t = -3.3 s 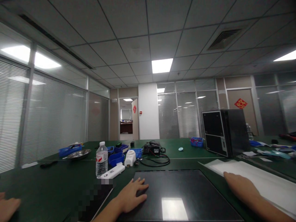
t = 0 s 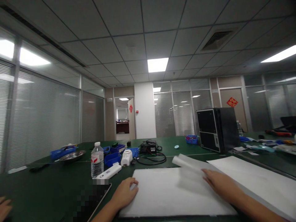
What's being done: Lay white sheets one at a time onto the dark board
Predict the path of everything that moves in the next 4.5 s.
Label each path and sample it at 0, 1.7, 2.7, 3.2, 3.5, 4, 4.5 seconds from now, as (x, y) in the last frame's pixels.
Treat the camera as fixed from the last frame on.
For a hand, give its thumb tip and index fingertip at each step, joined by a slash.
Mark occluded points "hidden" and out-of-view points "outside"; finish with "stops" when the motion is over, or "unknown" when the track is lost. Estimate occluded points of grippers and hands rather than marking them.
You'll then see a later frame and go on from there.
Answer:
dark flat board: (178, 219) hidden hidden hidden (178, 208) (178, 192) (177, 173)
opaque white sheet: (257, 180) hidden (174, 184) (173, 187) (173, 182) (172, 175) (174, 169)
translucent white sheet: (215, 177) (178, 200) stops
left hand: (135, 189)/(138, 183) (135, 188)/(137, 180) (135, 189)/(137, 180) (134, 193)/(139, 181) (135, 191)/(139, 181) (134, 183)/(138, 178) (138, 175)/(143, 176)

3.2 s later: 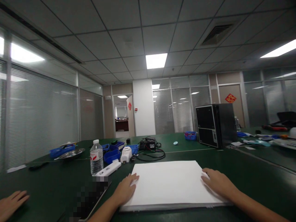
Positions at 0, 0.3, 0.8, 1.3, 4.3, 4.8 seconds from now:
dark flat board: hidden (176, 202) (176, 186) (175, 169) (173, 207) (173, 207)
opaque white sheet: (171, 182) (171, 177) (170, 170) (172, 164) (240, 169) (169, 181)
left hand: (133, 188)/(138, 177) (134, 186)/(138, 177) (132, 179)/(137, 174) (136, 172)/(141, 172) (137, 180)/(135, 178) (139, 188)/(136, 174)
right hand: (203, 176)/(202, 173) (210, 169)/(204, 162) (213, 162)/(208, 162) (218, 163)/(222, 151) (217, 169)/(218, 174) (193, 196)/(188, 192)

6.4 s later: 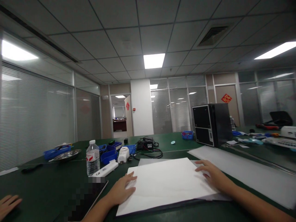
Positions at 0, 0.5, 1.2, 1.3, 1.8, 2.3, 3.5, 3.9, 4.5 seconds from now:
translucent white sheet: (245, 170) (245, 170) (245, 170) (245, 170) (245, 170) (246, 171) (211, 181) hidden hidden
translucent white sheet: hidden hidden hidden hidden hidden hidden (249, 172) (248, 172) (207, 172)
right hand: (202, 175)/(196, 173) (211, 171)/(207, 172) (201, 173)/(199, 173) (201, 175)/(200, 176) (201, 179)/(207, 185) (221, 170)/(223, 165) (214, 170)/(213, 161) (223, 168)/(225, 173) (196, 191)/(191, 191)

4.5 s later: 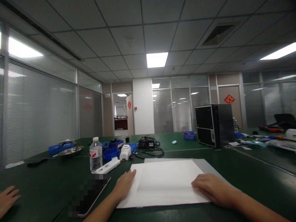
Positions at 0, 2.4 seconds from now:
opaque white sheet: (166, 182) (174, 166)
right hand: (198, 189)/(193, 189) (225, 157)/(222, 157)

